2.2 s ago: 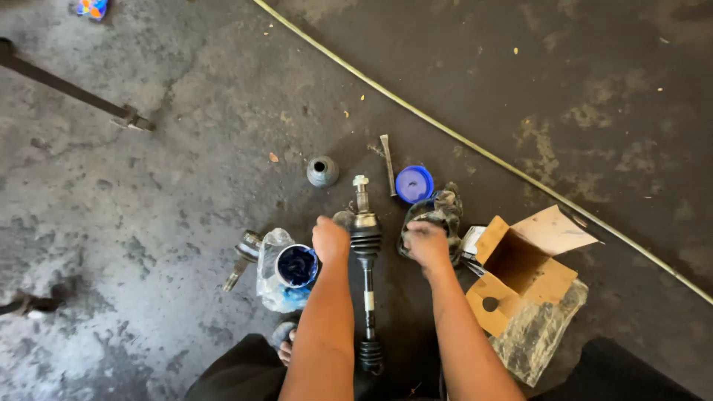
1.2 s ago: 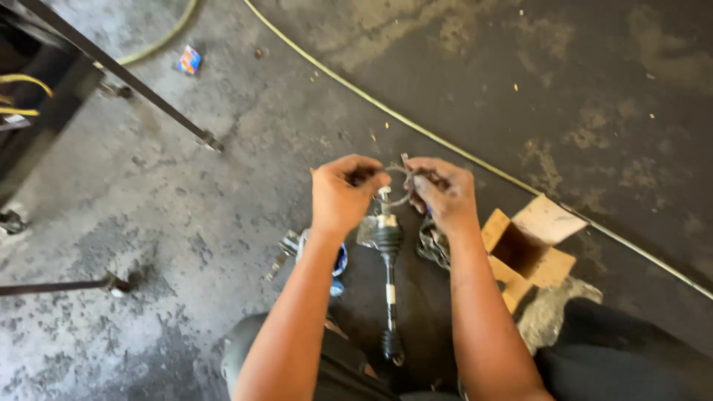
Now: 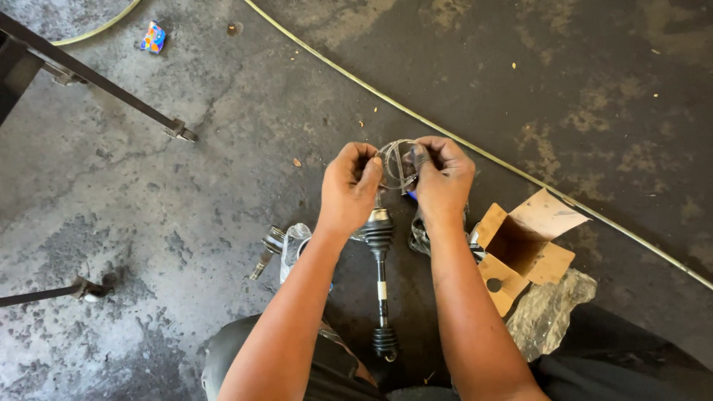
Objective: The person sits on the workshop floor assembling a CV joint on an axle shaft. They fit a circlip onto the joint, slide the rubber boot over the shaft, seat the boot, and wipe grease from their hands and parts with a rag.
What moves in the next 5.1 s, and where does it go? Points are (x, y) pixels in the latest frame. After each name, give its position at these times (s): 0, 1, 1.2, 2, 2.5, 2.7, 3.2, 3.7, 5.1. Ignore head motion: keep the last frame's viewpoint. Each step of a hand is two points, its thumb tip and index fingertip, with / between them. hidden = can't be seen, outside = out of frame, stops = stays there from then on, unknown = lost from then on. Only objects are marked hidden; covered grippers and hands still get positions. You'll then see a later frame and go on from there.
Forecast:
metal boot clamp ring: (398, 165) (387, 163) (383, 158) (364, 155) (350, 146) (350, 158) (353, 178) (359, 183) (361, 188)
left hand: (375, 164)/(381, 162) (369, 163)/(371, 155) (364, 159)/(367, 151) (354, 158)/(362, 151) (339, 151)/(342, 147) (338, 159)/(342, 155) (342, 181)/(347, 176) (344, 187)/(348, 183) (346, 191)/(348, 187)
right hand: (420, 150)/(417, 147) (404, 164)/(410, 148) (401, 161)/(407, 150) (380, 155)/(372, 137) (363, 154)/(357, 149) (361, 162)/(359, 160) (366, 184)/(361, 178) (377, 189)/(371, 181) (375, 195)/(377, 188)

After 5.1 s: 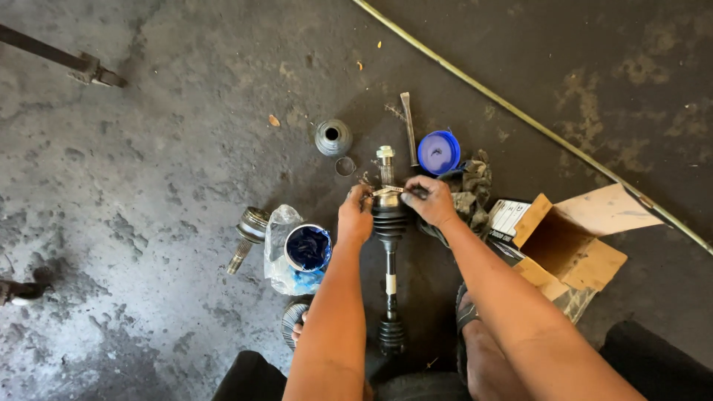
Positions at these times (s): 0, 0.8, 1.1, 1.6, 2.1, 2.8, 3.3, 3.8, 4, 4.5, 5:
metal boot clamp ring: (388, 192) (384, 205) (379, 209) (389, 207) (387, 210) (382, 204) (383, 209) (387, 206) (384, 208) (384, 166) (390, 152)
CV axle shaft with black rubber boots: (390, 258) (390, 258) (390, 258) (390, 258) (390, 258) (390, 258) (390, 258) (390, 258) (379, 264) (382, 223) (382, 219)
left hand: (370, 199)/(372, 193) (396, 224)/(375, 207) (390, 223)/(374, 201) (374, 215)/(380, 202) (371, 212)/(375, 204) (368, 201)/(369, 199) (378, 211)/(376, 208) (378, 201)/(367, 196) (376, 204)/(365, 205) (376, 170)/(366, 162) (382, 168)/(376, 151)
right hand: (403, 197)/(405, 189) (397, 209)/(398, 208) (388, 214)/(386, 210) (400, 223)/(402, 217) (399, 222)/(403, 214) (398, 210)/(394, 199) (388, 215)/(391, 208) (402, 211)/(404, 204) (395, 217)/(400, 213) (397, 176)/(398, 168) (405, 161)/(409, 154)

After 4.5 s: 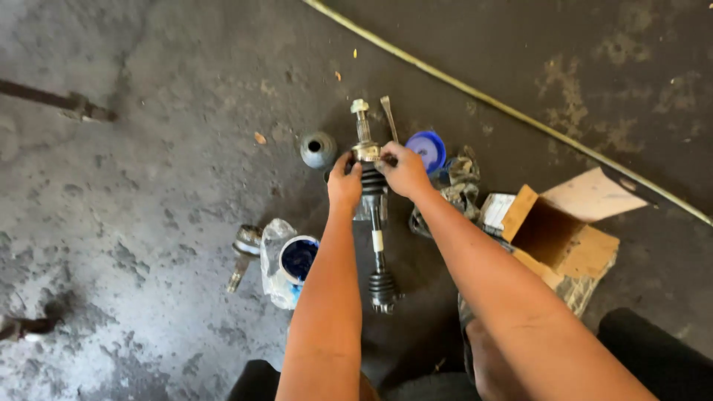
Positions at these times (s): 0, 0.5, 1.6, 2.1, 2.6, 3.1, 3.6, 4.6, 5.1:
metal boot clamp ring: (368, 157) (371, 142) (378, 135) (377, 137) (376, 140) (369, 140) (366, 149) (369, 154) (371, 152)
CV axle shaft with black rubber boots: (374, 213) (373, 202) (370, 197) (370, 196) (373, 197) (372, 197) (374, 198) stops
left hand: (359, 162)/(349, 154) (364, 160)/(356, 142) (373, 147)/(372, 144) (360, 154)/(367, 140) (372, 153)/(361, 142) (359, 153)/(349, 146) (352, 151)/(341, 154) (347, 158)/(348, 153) (362, 158)/(364, 149)
right hand: (381, 166)/(381, 158) (388, 149)/(391, 142) (390, 143)/(392, 136) (391, 141)/(392, 133) (391, 150)/(390, 140) (390, 147)/(391, 140) (387, 149)/(387, 142) (385, 147)/(387, 142) (382, 154)/(387, 150)

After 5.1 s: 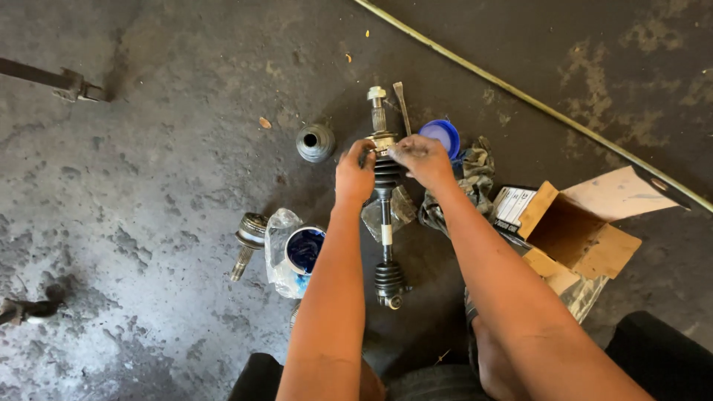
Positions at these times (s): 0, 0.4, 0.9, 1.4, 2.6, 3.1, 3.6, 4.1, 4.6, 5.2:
left hand: (372, 156)/(375, 147) (381, 149)/(384, 141) (378, 146)/(372, 141) (362, 143)/(363, 147) (368, 158)/(374, 145) (372, 158)/(372, 146) (379, 156)/(377, 141) (377, 157)/(379, 140) (363, 153)/(353, 132) (365, 154)/(353, 147)

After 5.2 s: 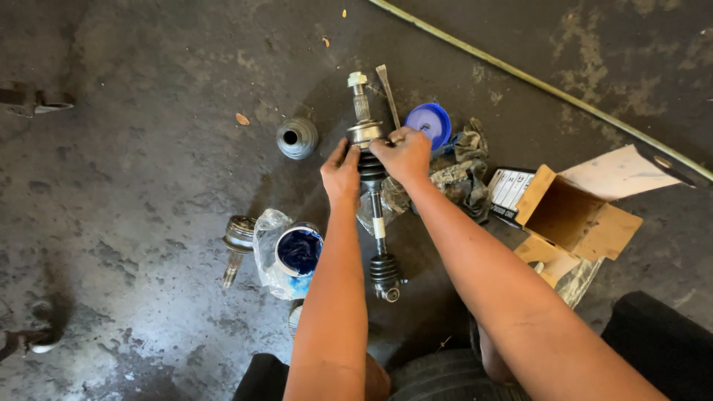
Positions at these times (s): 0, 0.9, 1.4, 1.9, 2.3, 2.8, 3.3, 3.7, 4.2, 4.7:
metal boot clamp ring: (365, 145) (367, 147) (374, 140) (373, 138) (369, 141) (372, 133) (341, 128) (360, 147) (370, 176) (360, 178)
CV axle shaft with black rubber boots: (375, 198) (377, 201) (375, 198) (376, 196) (377, 198) (379, 191) (358, 179) (362, 193) (364, 214) (352, 211)
left hand: (356, 144)/(343, 137) (358, 150)/(348, 142) (363, 145)/(361, 140) (364, 144)/(361, 144) (364, 146)/(361, 142) (371, 133)/(352, 139) (306, 127)/(323, 116) (329, 126)/(345, 111) (349, 157)/(353, 157) (376, 188)/(343, 169)
right hand: (379, 141)/(392, 138) (381, 146)/(386, 135) (386, 144)/(392, 135) (383, 142)/(392, 132) (375, 138)/(388, 129) (381, 129)/(386, 129) (363, 145)/(368, 126) (387, 150)/(382, 110) (383, 179)/(389, 163) (384, 181)/(385, 174)

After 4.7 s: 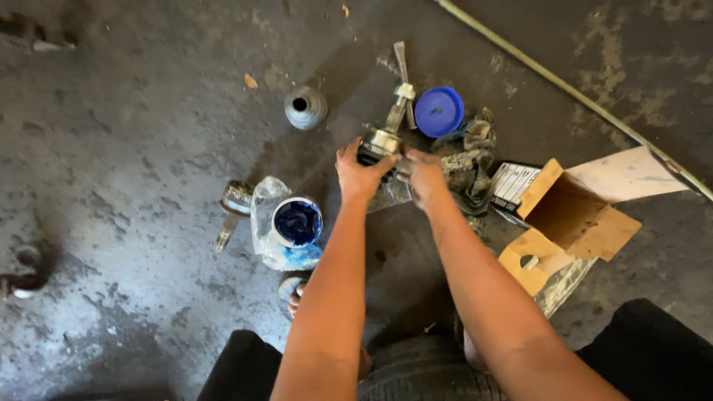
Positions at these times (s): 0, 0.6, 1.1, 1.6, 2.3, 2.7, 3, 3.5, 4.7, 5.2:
CV axle shaft with black rubber boots: (365, 184) (357, 201) (357, 204) (363, 200) (355, 191) (352, 182) stops
left hand: (395, 162)/(362, 139) (393, 164)/(358, 146) (390, 163)/(356, 146) (398, 167)/(361, 146) (399, 170)/(376, 138) (402, 165)/(376, 133) (399, 163)/(376, 136) (400, 164)/(376, 136) (395, 150)/(370, 128) (391, 155)/(370, 126)
right hand: (402, 158)/(403, 151) (398, 162)/(399, 153) (424, 143)/(427, 122) (378, 139)/(388, 133) (394, 144)/(400, 148) (408, 146)/(416, 135) (402, 150)/(408, 135) (411, 148)/(405, 134) (398, 165)/(404, 141) (396, 163)/(403, 146)

